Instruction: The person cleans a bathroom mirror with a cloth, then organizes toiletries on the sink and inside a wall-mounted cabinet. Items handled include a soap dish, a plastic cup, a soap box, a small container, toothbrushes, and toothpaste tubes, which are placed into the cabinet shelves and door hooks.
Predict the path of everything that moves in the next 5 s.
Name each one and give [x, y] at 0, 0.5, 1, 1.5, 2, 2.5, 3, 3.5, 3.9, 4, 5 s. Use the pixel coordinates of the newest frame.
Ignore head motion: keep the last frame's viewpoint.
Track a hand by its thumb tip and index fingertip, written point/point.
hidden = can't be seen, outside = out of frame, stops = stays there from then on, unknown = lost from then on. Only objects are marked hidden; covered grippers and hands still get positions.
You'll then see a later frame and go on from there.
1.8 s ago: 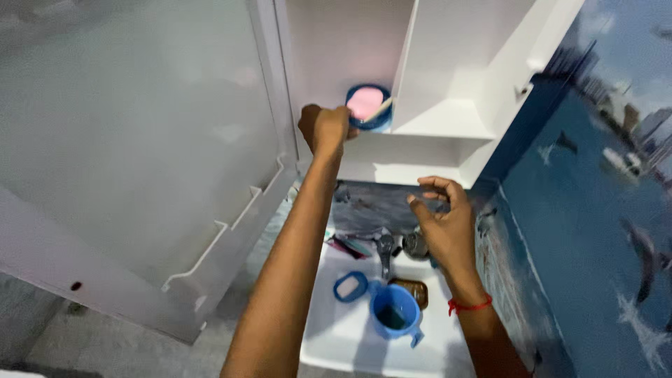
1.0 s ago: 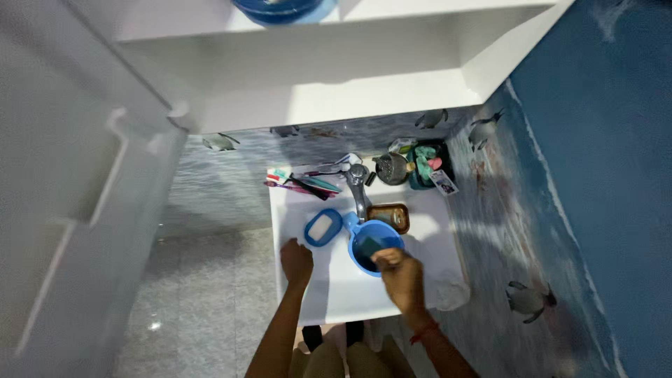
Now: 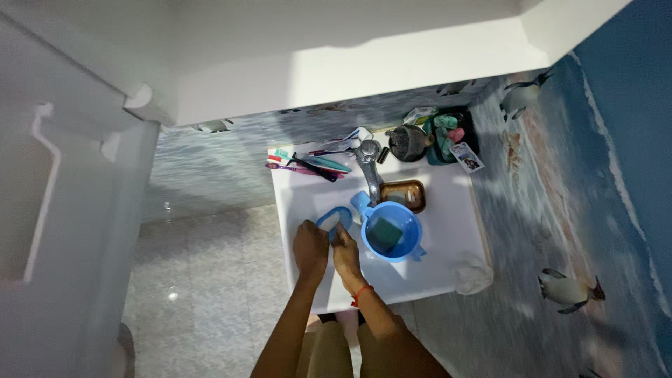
blue soap dish with white soap: [334, 220] [327, 239] [331, 243] [325, 236] [321, 225] [306, 239] [257, 280] hidden hidden hidden outside
left hand: [320, 230]/[316, 233] [322, 255]/[314, 252] [327, 279]/[327, 258] [318, 279]/[330, 256] [315, 273]/[324, 246] [295, 253]/[287, 243] [232, 302]/[252, 267] unknown
right hand: [336, 238]/[339, 222] [332, 259]/[333, 237] [343, 253]/[335, 249] [343, 240]/[332, 233] [337, 233]/[327, 219] [339, 242]/[328, 228] outside/[303, 361] unknown

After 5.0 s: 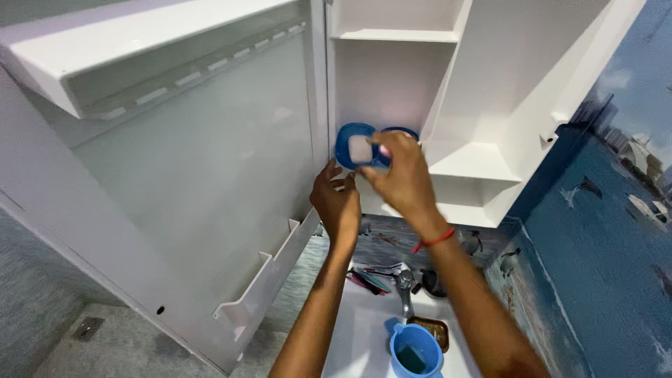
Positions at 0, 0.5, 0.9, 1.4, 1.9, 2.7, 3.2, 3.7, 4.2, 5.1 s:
blue soap dish with white soap: [357, 146] [352, 148] [352, 149] [359, 149] [353, 164] stops
blue plastic mug: [416, 352] [416, 352] [416, 352] [416, 352] [416, 352] [393, 364] [380, 365] [370, 356] stops
brown soap dish: [429, 333] [429, 333] [429, 333] [429, 333] [429, 333] [429, 333] [429, 333] [429, 333] [426, 333] [416, 353]
left hand: [350, 173]/[332, 157] [363, 169]/[334, 156] [362, 167]/[334, 157] [366, 177]/[335, 161] [384, 344]/[375, 336] [385, 359]/[381, 344] [369, 358]/[365, 344] [350, 353]/[346, 343] outside/[403, 366] [420, 376]/[417, 369]
right hand: [357, 165]/[371, 137] [355, 174]/[362, 128] [356, 174]/[363, 139] [358, 159]/[369, 112] [423, 332]/[424, 335] [382, 377]/[382, 374] [367, 375]/[370, 371] [413, 357]/[414, 352] [439, 359]/[439, 323] [431, 349]/[430, 355]

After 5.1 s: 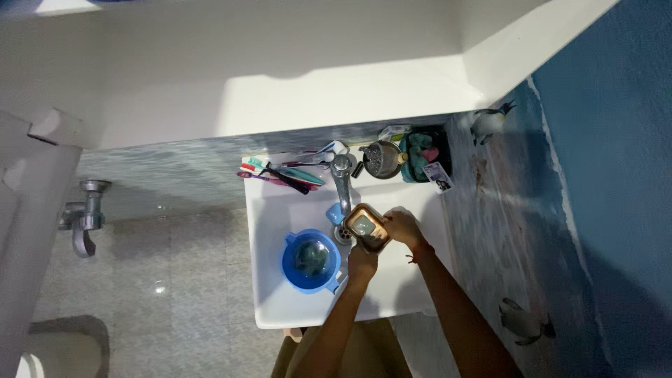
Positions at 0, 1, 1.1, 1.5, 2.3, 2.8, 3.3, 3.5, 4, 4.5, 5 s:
brown soap dish: [368, 228] [380, 238] [384, 237] [396, 230] [400, 253] [412, 280] [448, 287] [443, 290] [417, 261] [405, 273] [407, 290]
left hand: [373, 252]/[370, 242] [367, 273]/[364, 257] [368, 276]/[364, 259] [368, 281]/[366, 265] [331, 271]/[341, 266] [315, 267]/[322, 254] [314, 280]/[320, 265] [319, 287]/[324, 268] [298, 266]/[298, 252] [281, 268]/[273, 260] [289, 268]/[279, 257]
right hand: [384, 220]/[384, 224] [386, 243]/[393, 238] [390, 240]/[400, 238] [409, 245]/[415, 240] [435, 262]/[422, 265] [441, 288]/[451, 287] [462, 290]/[488, 284] [452, 297]/[486, 288] [437, 264]/[454, 270] [436, 286]/[421, 281] [468, 333]/[434, 301]

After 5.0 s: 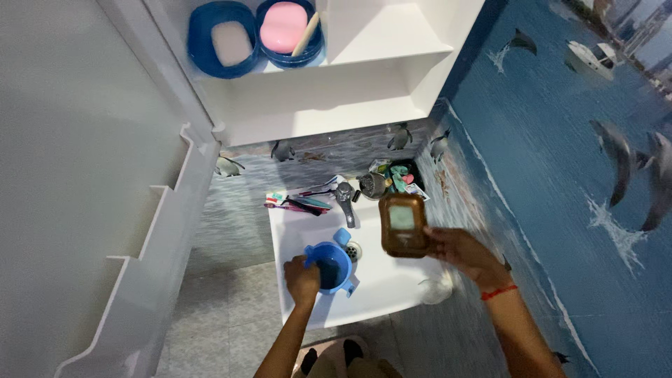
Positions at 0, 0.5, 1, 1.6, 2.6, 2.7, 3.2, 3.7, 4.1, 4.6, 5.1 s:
brown soap dish: [403, 225] [403, 237] [396, 211] [397, 208] [415, 207] [398, 228] [394, 229] [396, 246] stops
left hand: [313, 262]/[304, 256] [328, 258]/[320, 251] [334, 260]/[325, 252] [335, 260]/[327, 251] [321, 256]/[316, 247] [318, 257]/[312, 248] [309, 262]/[301, 254] [313, 269]/[314, 270] [331, 269]/[330, 263] [319, 262]/[314, 262] [311, 273]/[306, 271]
right hand: [443, 238]/[421, 234] [415, 238]/[423, 249] [399, 219]/[419, 223] [414, 224]/[423, 216] [443, 213]/[432, 218] [423, 229]/[416, 236] [418, 238]/[415, 247] [413, 255]/[407, 259] [407, 255]/[406, 263] [412, 248]/[408, 254] [408, 249]/[409, 256]

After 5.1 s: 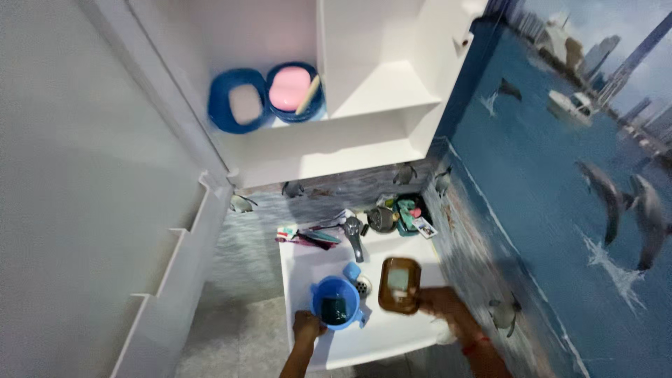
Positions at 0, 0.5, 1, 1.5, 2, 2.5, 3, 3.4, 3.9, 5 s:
brown soap dish: [400, 285] [400, 216] [369, 140] [372, 134] [371, 131] [368, 140] stops
small white sachet: [424, 227] [424, 227] [424, 227] [424, 227] [424, 227] [424, 227] [424, 227] [426, 233] [342, 273] [348, 267]
left hand: [318, 313]/[314, 310] [326, 265]/[316, 261] [346, 233]/[342, 223] [342, 238]/[342, 229] [343, 242]/[341, 234] [327, 268]/[323, 258] [359, 295]/[357, 291] [385, 293]/[383, 288] [336, 329]/[336, 328] [310, 289]/[310, 278]
right hand: [413, 289]/[415, 296] [420, 238]/[409, 239] [370, 153]/[374, 155] [367, 139]/[370, 148] [372, 135]/[368, 145] [383, 164]/[383, 181] [413, 268]/[411, 272] [434, 248]/[426, 247] [357, 285]/[354, 282] [360, 266]/[360, 265]

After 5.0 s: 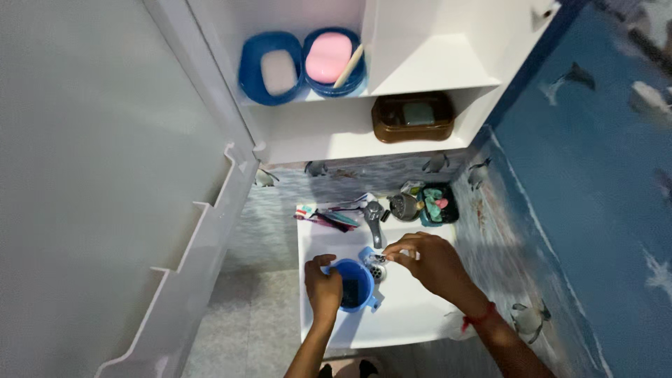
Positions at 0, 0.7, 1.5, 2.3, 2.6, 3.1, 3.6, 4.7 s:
small white sachet: [377, 258] [369, 260] [388, 52] [381, 66] stops
black dish with soap scraps: [438, 204] [438, 204] [438, 204] [438, 204] [438, 204] [441, 207] [449, 234] [328, 188]
left hand: [330, 271]/[331, 259] [342, 250]/[339, 239] [384, 220]/[383, 207] [394, 252]/[394, 244] [400, 262]/[402, 255] [404, 265]/[403, 258] [388, 266]/[387, 260] [306, 235]/[302, 215]
right hand: [389, 257]/[387, 255] [382, 256]/[379, 250] [409, 59]/[407, 52] [459, 243]/[444, 232] [443, 230]/[438, 230] [444, 227]/[440, 229] [460, 257]/[454, 259] [394, 158]/[389, 163]

